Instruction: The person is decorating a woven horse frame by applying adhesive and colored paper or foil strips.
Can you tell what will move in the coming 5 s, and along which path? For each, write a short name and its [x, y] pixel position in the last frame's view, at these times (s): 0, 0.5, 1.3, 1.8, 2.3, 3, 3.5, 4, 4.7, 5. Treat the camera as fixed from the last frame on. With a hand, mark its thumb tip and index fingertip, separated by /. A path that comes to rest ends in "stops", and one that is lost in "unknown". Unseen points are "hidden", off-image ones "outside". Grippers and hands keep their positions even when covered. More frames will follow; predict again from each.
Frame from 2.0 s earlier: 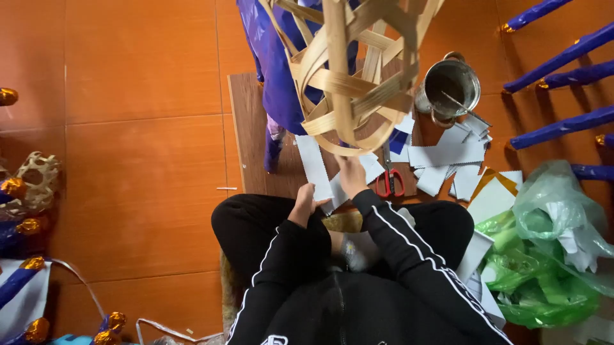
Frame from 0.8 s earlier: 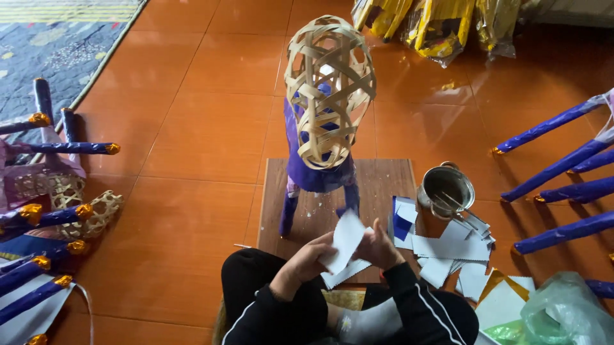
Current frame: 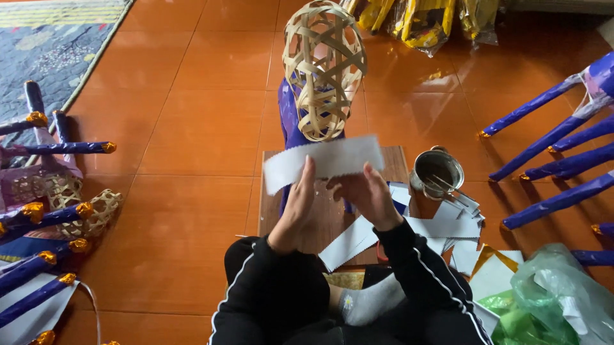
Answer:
woven bamboo horse with purple paper: [319, 101] [319, 101] [317, 118] [307, 116] [321, 151] [327, 182] [325, 187] stops
purple paper strip with white back: [323, 161] [317, 123] [321, 86] [312, 79] [329, 206] [329, 246] [328, 253] [331, 253] [333, 247] [332, 244]
left hand: [317, 145]/[323, 162] [299, 107]/[315, 125] [276, 70]/[305, 61] [268, 69]/[299, 66] [306, 215]/[314, 208] [318, 229]/[319, 246] [322, 244]/[317, 249] [334, 245]/[319, 239] [342, 246]/[323, 245] [343, 248]/[322, 244]
right hand: [371, 164]/[339, 168] [361, 106]/[340, 107] [362, 65]/[343, 52] [354, 67]/[330, 69] [355, 232]/[348, 218] [366, 251]/[355, 245] [352, 270]/[343, 265] [342, 275]/[343, 257] [351, 247]/[343, 247] [348, 246]/[337, 245]

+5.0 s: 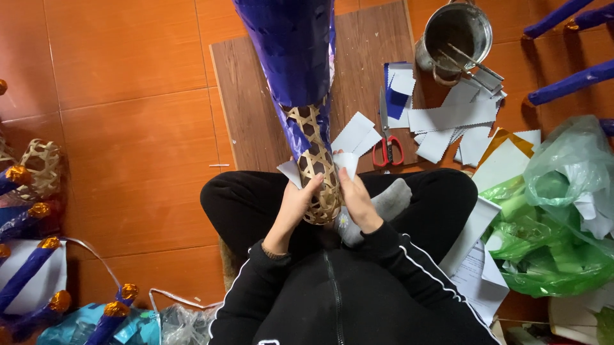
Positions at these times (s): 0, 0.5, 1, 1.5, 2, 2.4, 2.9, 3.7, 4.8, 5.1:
woven bamboo horse with purple paper: [302, 98] [298, 99] [296, 99] [282, 96] [268, 82] [265, 65] [267, 53] outside outside outside
purple paper strip with white back: [321, 167] [316, 166] [302, 164] [294, 163] [291, 148] [287, 144] [286, 120] hidden hidden hidden
left hand: [334, 175]/[310, 167] [324, 171]/[290, 149] [311, 173]/[281, 147] [298, 171]/[273, 143] [300, 163]/[288, 126] [296, 158]/[287, 127] [283, 123]/[291, 102] [288, 110]/[263, 75] [276, 78]/[240, 28] [270, 78]/[240, 28]
right hand: [341, 168]/[328, 164] [320, 169]/[322, 154] [308, 186]/[300, 150] [303, 177]/[289, 154] [300, 166]/[290, 160] [308, 149]/[294, 146] [303, 131]/[293, 125] outside unknown

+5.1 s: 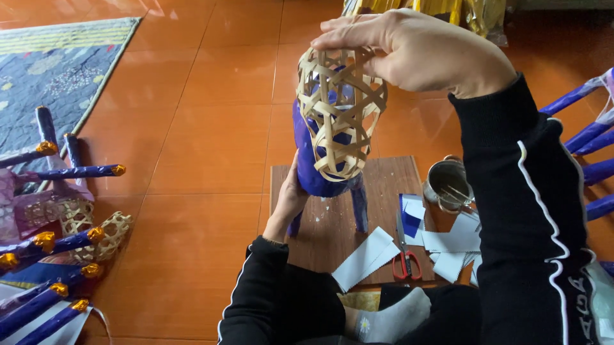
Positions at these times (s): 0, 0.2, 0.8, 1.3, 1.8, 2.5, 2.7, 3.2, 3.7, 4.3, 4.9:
woven bamboo horse with purple paper: [332, 134] [331, 133] [337, 151] stops
gold foil sheet: [516, 277] [516, 277] [516, 277] [516, 277] [516, 277] [516, 277] [529, 279] [370, 280] [355, 210] [351, 160] [340, 157]
pale translucent plastic bag of scraps: [602, 297] [602, 297] [602, 297] [602, 297] outside outside stops
left hand: [315, 183]/[303, 151] [316, 187]/[292, 156] [331, 288]/[333, 284] [354, 299]/[353, 291] [348, 299]/[347, 292] [351, 302]/[350, 295] [356, 296]/[359, 279] [359, 270]/[371, 244] [300, 221]/[290, 193] [295, 138]/[276, 106] [292, 131]/[285, 101]
right hand: [383, 67]/[318, 46] [371, 68]/[322, 32] [502, 268]/[502, 252] [501, 316]/[505, 303] [573, 334]/[585, 333] [485, 304]/[495, 317] [511, 288]/[510, 288] [383, 268]/[376, 263] [425, 202]/[430, 181] [426, 141]/[438, 107] [391, 151]/[400, 116]

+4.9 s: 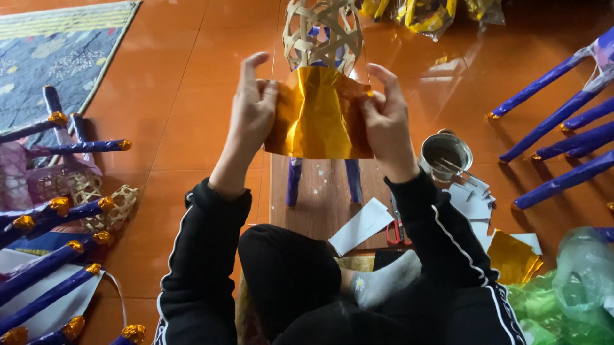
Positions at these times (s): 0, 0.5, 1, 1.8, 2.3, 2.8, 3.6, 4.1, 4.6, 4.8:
woven bamboo horse with purple paper: [321, 62] [320, 87] [324, 87] [318, 87] [304, 84] [296, 93] [298, 77] [290, 71] [268, 80] [259, 91]
gold foil sheet: [319, 115] [318, 109] [324, 106] [316, 110] [286, 107] [272, 119] [296, 94] [298, 82] [291, 90] [291, 112]
left hand: [271, 84]/[264, 54] [305, 83]/[298, 66] [301, 77]/[275, 50] [312, 64]/[319, 63] [280, 57]/[288, 64] [261, 77]/[284, 81] [271, 55]/[288, 55] [267, 43]/[286, 43] [251, 63]/[271, 65] [243, 88]/[248, 86]
right hand: [363, 102]/[369, 66] [337, 90]/[339, 68] [354, 76]/[362, 46] [343, 76]/[350, 41] [338, 76]/[338, 57] [321, 58]/[319, 52] [338, 54]/[329, 45] [309, 100]/[326, 59] [308, 103]/[339, 68] [315, 110]/[345, 76]

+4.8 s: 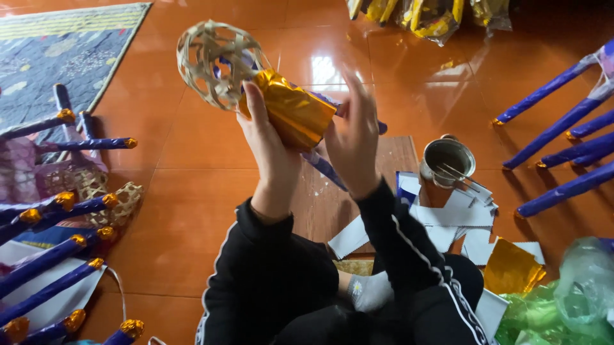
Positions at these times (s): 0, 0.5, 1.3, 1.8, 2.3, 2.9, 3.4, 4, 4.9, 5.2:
woven bamboo horse with purple paper: [264, 91] [251, 107] [255, 111] [260, 106] [256, 107] [264, 100] [263, 98] [264, 96] [257, 92] [259, 91]
gold foil sheet: [296, 112] [285, 132] [284, 125] [289, 124] [290, 122] [297, 118] [292, 119] [294, 117] [283, 114] [283, 112]
left hand: [247, 89]/[253, 86] [238, 116]/[244, 111] [247, 121]/[242, 119] [258, 123]/[246, 121] [261, 121]/[243, 118] [270, 122]/[249, 125] [257, 109]/[245, 105] [263, 107]/[243, 107] [252, 106]/[247, 97] [251, 103]/[248, 95]
right hand: [320, 110]/[350, 76] [295, 163]/[318, 103] [290, 149]/[297, 146] [297, 155]/[303, 151] [325, 163]/[316, 153] [318, 157]/[302, 149] [317, 159]/[309, 160] [286, 127]/[295, 111] [306, 127]/[312, 105] [300, 122]/[310, 118]

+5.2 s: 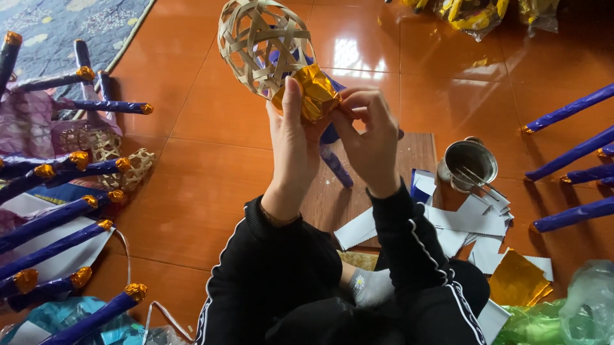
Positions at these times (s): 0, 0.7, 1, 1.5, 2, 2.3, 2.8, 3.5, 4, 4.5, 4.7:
woven bamboo horse with purple paper: [293, 69] [291, 69] [290, 70] [298, 71] [318, 57] [333, 67] [359, 62] [369, 69] stops
gold foil sheet: [315, 93] [315, 95] [315, 94] [326, 96] [329, 77] [335, 66] [364, 83] [367, 88] [376, 99] stops
left hand: [285, 80]/[279, 73] [294, 80]/[274, 84] [297, 74]/[272, 81] [307, 89]/[305, 73] [314, 65]/[325, 59] [327, 39]/[342, 41] [361, 59]/[350, 50] [324, 62]/[363, 53] [338, 67]/[387, 68] [338, 61]/[378, 59] [334, 71]/[374, 62]
right hand: [331, 106]/[342, 102] [330, 117]/[333, 113] [330, 123]/[330, 113] [330, 90]/[346, 56] [336, 93]/[367, 42] [341, 102]/[360, 95] [361, 127]/[366, 132] [477, 57]/outside outside/[450, 2] [459, 11]/[458, 15] [458, 71]/[461, 66]

